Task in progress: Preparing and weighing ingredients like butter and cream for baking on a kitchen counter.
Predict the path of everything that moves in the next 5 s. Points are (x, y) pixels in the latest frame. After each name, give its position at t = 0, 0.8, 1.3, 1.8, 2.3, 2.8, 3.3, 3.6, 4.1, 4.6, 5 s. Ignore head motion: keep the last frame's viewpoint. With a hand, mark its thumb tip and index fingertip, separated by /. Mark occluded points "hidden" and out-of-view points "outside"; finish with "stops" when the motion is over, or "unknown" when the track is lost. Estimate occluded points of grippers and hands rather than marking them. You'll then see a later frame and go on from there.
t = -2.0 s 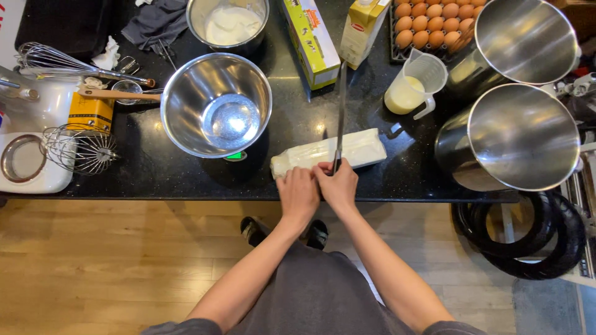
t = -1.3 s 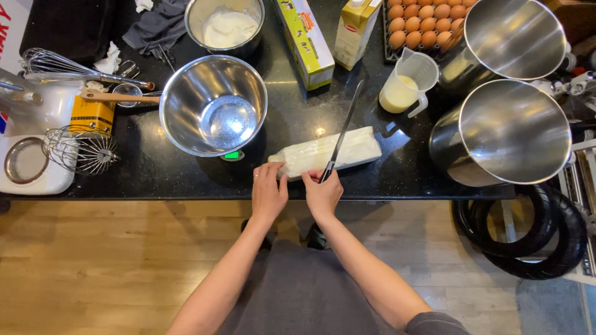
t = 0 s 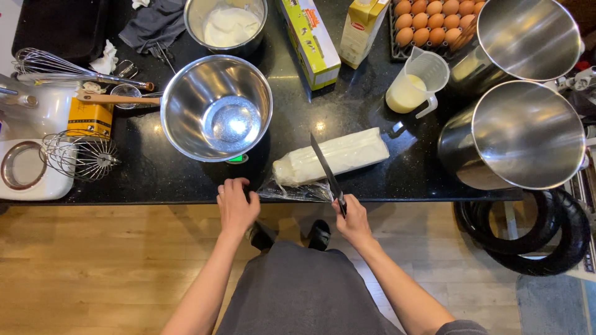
long black-handled knife: (328, 173) (330, 134) (344, 133) (340, 127) (331, 123) (334, 121) (335, 123) (334, 121) (333, 122) (310, 159) (255, 179)
small butter piece: (282, 171) (288, 192) (284, 192) (289, 183) (284, 180) (274, 189) (266, 196) (264, 204) (227, 215) (173, 209) (183, 156)
butter-smeared plastic wrapper: (281, 173) (287, 194) (284, 195) (289, 185) (285, 184) (279, 188) (273, 191) (272, 196) (247, 199) (194, 204) (207, 172)
clear cling film sheet: (296, 191) (284, 189) (280, 185) (266, 174) stops
left hand: (256, 193)/(252, 182) (249, 181)/(251, 184) (251, 187)/(236, 185) (291, 197)/(286, 164) (287, 196)/(280, 164) (281, 197)/(262, 173) (278, 203)/(254, 184) (271, 210)/(251, 190) (241, 219)/(217, 203) (185, 222)/(158, 197) (173, 167)/(176, 132)
right hand: (334, 204)/(338, 202) (320, 182)/(329, 176) (330, 177)/(341, 177) (322, 174)/(334, 168) (313, 169)/(332, 163) (315, 169)/(332, 163) (318, 168)/(332, 163) (318, 168)/(332, 164) (319, 169)/(333, 164) (314, 187)/(324, 187) (298, 206)/(306, 206)

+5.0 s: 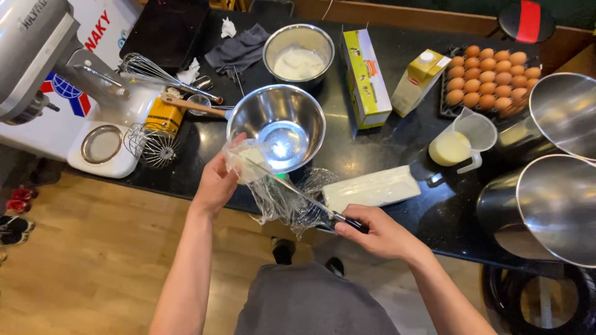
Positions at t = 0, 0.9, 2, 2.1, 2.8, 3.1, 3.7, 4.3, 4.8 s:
long black-handled knife: (303, 195) (293, 179) (294, 172) (292, 170) (294, 168) (294, 165) (297, 170) (302, 176) (303, 166)
small butter piece: (248, 163) (247, 136) (269, 123) (271, 124) (275, 126) (267, 125) (265, 132) (266, 136) (270, 137)
butter-smeared plastic wrapper: (259, 181) (238, 148) (265, 123) (267, 119) (270, 122) (262, 125) (262, 131) (263, 132) (268, 131)
left hand: (237, 170)/(243, 142) (223, 117)/(235, 122) (248, 121)/(252, 118) (252, 124)/(250, 114) (260, 134)/(254, 120) (251, 131)/(246, 123) (252, 128)/(246, 120) (251, 121)/(248, 117) (254, 119)/(254, 113)
right hand: (338, 228)/(344, 231) (321, 204)/(328, 217) (306, 198)/(313, 220) (306, 198)/(313, 219) (310, 190)/(316, 213) (316, 192)/(321, 214) (315, 190)/(323, 215) (320, 197)/(331, 222) (314, 188)/(326, 211)

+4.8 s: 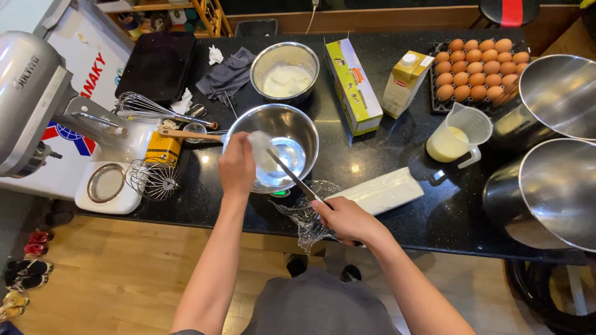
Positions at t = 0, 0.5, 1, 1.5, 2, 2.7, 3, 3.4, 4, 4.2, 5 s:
long black-handled knife: (299, 181) (313, 180) (330, 170) (314, 196) (129, 288) outside (2, 155) (52, 93) (139, 21) (166, 43) (109, 59)
small butter piece: (264, 155) (276, 168) stops
butter-smeared plastic wrapper: (261, 151) (224, 139) (209, 181) (175, 233) (103, 291) (3, 233) (22, 166) (82, 86) (218, 30) (246, 33) (252, 35)
left hand: (246, 140)/(245, 135) (211, 141)/(209, 140) (192, 189)/(196, 182) (156, 244)/(160, 231) (52, 309)/(54, 304) outside outside (36, 70)/(46, 72) (194, 11)/(198, 16) (225, 15)/(230, 25) (121, 15)/(129, 20)
right hand: (313, 202)/(328, 223) (329, 201)/(342, 224) (342, 198)/(350, 218) (320, 245)/(325, 253) (141, 318)/(160, 315) (2, 230)/(20, 231) outside/(8, 184) (33, 115)/(38, 123) (112, 31)/(115, 38) (138, 43)/(141, 48) (78, 60)/(81, 66)

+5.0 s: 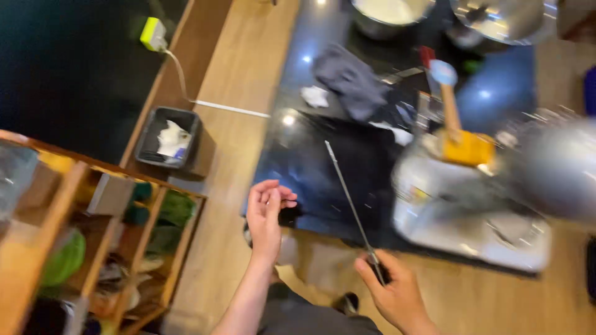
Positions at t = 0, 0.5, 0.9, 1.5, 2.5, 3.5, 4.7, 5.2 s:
long black-handled knife: (355, 212) outside outside outside outside outside outside outside
left hand: (274, 191)/(277, 184) outside outside outside/(580, 91) outside outside outside outside
right hand: (359, 265)/(364, 264) outside outside outside outside outside outside outside

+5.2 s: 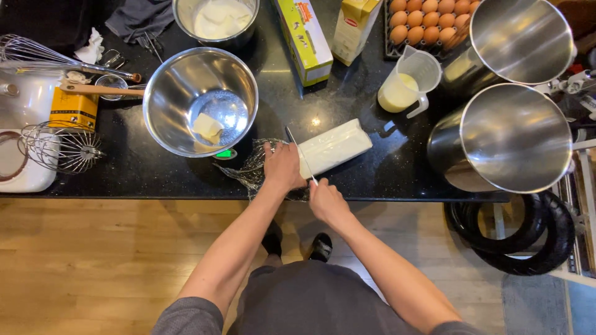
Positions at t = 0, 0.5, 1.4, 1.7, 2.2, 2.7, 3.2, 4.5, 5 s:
long black-handled knife: (304, 160) (316, 182) (313, 166) (314, 172) (310, 179) (306, 173) (308, 186) (298, 186) (300, 189)
thick white butter slab: hidden hidden (289, 165) (291, 165) (286, 161) (262, 168) (239, 180) (223, 102) (229, 109)
left hand: (304, 180)/(290, 149) (305, 185)/(290, 150) (301, 177)/(282, 157) (307, 179)/(288, 153) (296, 166)/(287, 155) (268, 175)/(268, 145) (225, 170)/(236, 165) (232, 105)/(214, 89) (232, 111)/(220, 104)
right hand: (312, 183)/(323, 190) (325, 205)/(333, 212) (329, 190)/(336, 196) (326, 199)/(332, 205) (323, 213)/(328, 219) (317, 199)/(323, 205) (320, 215)/(326, 220) (306, 221)/(311, 235) (308, 223)/(314, 237)

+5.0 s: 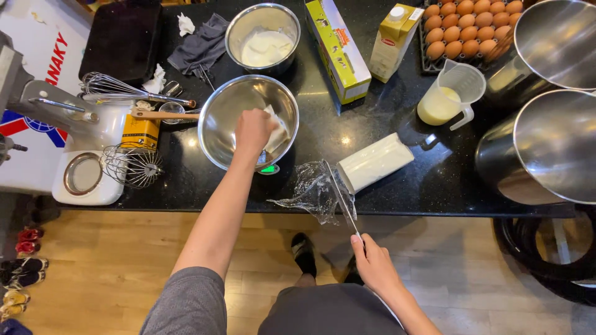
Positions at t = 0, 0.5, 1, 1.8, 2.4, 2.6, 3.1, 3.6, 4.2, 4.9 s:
long black-handled knife: (345, 203) (343, 206) (354, 203) (358, 192) (366, 202) (368, 201) (354, 191) (256, 237) (41, 283) outside
thick white butter slab: (275, 128) (260, 121) (260, 121) (260, 121) (260, 121) (260, 121) (260, 121) (260, 121) (260, 121) hidden
small translucent plastic scrap: (273, 119) (261, 124) (244, 124) (249, 144) (287, 188) (295, 191) (252, 216) (160, 271) outside outside
left hand: (279, 130)/(267, 124) (263, 119)/(260, 115) (223, 120)/(218, 114) (215, 151)/(211, 145) (265, 190)/(264, 184) (274, 195)/(273, 190) (228, 229)/(227, 222) (132, 293)/(138, 284) outside outside
right hand: (354, 237)/(360, 251) (356, 240)/(360, 251) (365, 237)/(369, 251) (368, 226)/(373, 240) (379, 236)/(384, 246) (380, 237)/(385, 248) (368, 233)/(373, 242) (278, 277)/(288, 282) (65, 308)/(83, 314) outside

